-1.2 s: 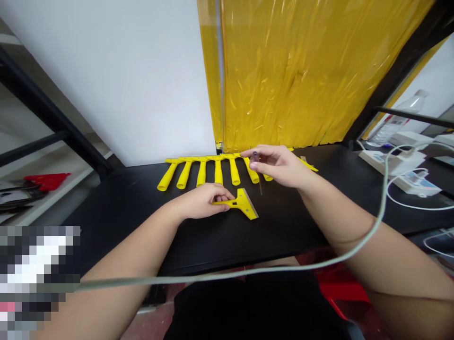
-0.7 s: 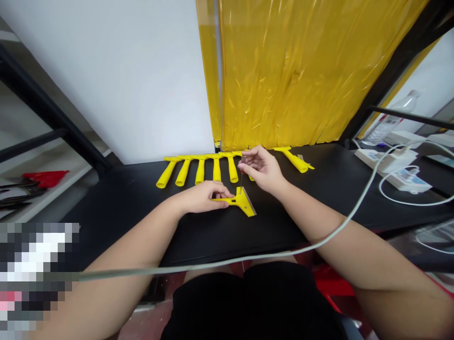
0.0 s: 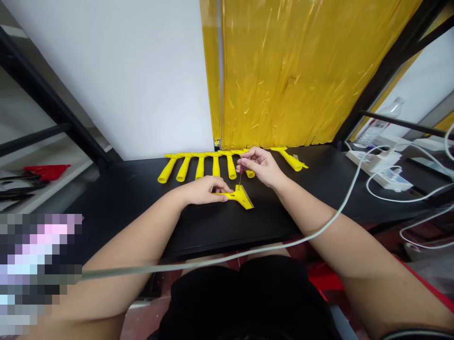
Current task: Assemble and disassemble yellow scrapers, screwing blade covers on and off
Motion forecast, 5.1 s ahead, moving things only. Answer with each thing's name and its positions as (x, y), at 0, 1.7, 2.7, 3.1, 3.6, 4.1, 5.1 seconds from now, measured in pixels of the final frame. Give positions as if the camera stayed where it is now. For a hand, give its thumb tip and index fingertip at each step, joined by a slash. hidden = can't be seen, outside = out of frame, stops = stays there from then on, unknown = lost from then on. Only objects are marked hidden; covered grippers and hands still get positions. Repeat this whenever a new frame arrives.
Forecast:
small screwdriver: (241, 172) (248, 171) (251, 175) (253, 174) (254, 181) (251, 186) (251, 187)
left hand: (228, 201)/(233, 194) (125, 207)/(123, 186) (235, 199)/(238, 193) (234, 199)/(238, 193) (233, 196)/(233, 193) stops
right hand: (241, 161)/(243, 159) (250, 150)/(247, 163) (253, 153)/(254, 158) (260, 142)/(253, 157) (255, 161)/(258, 170) (251, 182)/(251, 176) (251, 171)/(253, 173)

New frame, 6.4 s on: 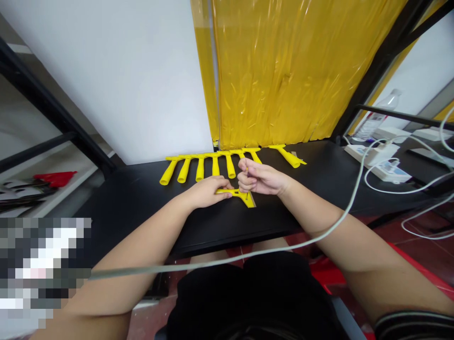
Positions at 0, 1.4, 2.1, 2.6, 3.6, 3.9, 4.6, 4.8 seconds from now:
small screwdriver: (248, 184) (251, 189) (252, 187) (251, 188) (254, 184) (260, 180) (257, 174) (257, 174)
left hand: (233, 197)/(231, 194) (234, 195)/(232, 189) (234, 195)/(232, 191) (234, 195)/(232, 190) (233, 195)/(231, 190) (233, 195)/(231, 190) (234, 192)/(234, 185) (234, 191)/(235, 185)
right hand: (248, 168)/(246, 173) (253, 167)/(255, 171) (254, 161)/(252, 173) (253, 163)/(254, 170) (252, 159)/(254, 175) (272, 149)/(266, 163) (244, 180)/(247, 175) (243, 182)/(247, 172)

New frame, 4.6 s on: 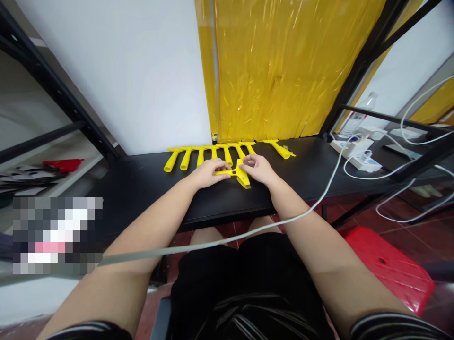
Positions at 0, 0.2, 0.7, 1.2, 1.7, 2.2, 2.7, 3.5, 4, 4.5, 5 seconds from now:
yellow scraper body: (228, 172) (229, 172) (229, 172) (230, 171) (230, 172) (228, 172) (226, 167) (231, 150) (228, 155) (227, 159) (227, 159)
small screwdriver: (251, 162) (251, 162) (251, 162) (252, 161) (253, 164) (255, 166) (252, 162) (253, 156) (254, 152) (254, 155) (254, 157)
left hand: (231, 176)/(230, 171) (231, 176)/(231, 171) (232, 176)/(234, 171) (233, 175)/(234, 170) (232, 176)/(235, 172) (229, 175)/(230, 170) (228, 171)/(227, 167) (231, 155)/(233, 151) (229, 159)/(229, 154) (229, 161)/(228, 158) (228, 162)/(227, 159)
right hand: (239, 167)/(242, 163) (239, 168)/(243, 161) (239, 166)/(242, 164) (240, 164)/(243, 161) (241, 164)/(240, 165) (250, 170)/(252, 168) (241, 168)/(247, 164) (243, 159)/(247, 153) (242, 161)/(245, 153) (242, 162)/(241, 163) (250, 154)/(250, 156)

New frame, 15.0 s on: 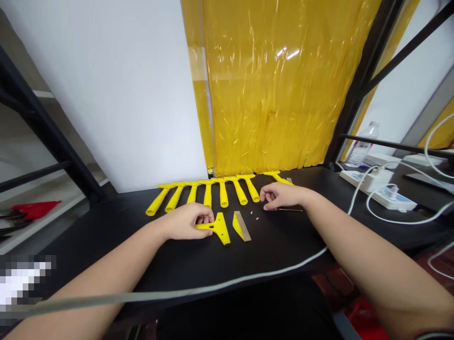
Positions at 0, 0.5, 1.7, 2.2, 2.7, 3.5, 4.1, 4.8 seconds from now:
metal scraper blade: (243, 226) (243, 226) (240, 214) (236, 212) (238, 207) (245, 220) (258, 202) (277, 200)
left hand: (210, 234)/(210, 226) (213, 233)/(211, 226) (215, 232)/(212, 226) (213, 232)/(213, 225) (213, 232)/(213, 225) (213, 231)/(218, 221) stops
right hand: (266, 211)/(264, 204) (264, 213)/(261, 206) (244, 214)/(240, 215) (244, 211)/(239, 213) (246, 212)/(245, 211) (247, 225)/(240, 212) (258, 206)/(250, 193) (276, 200)/(270, 194)

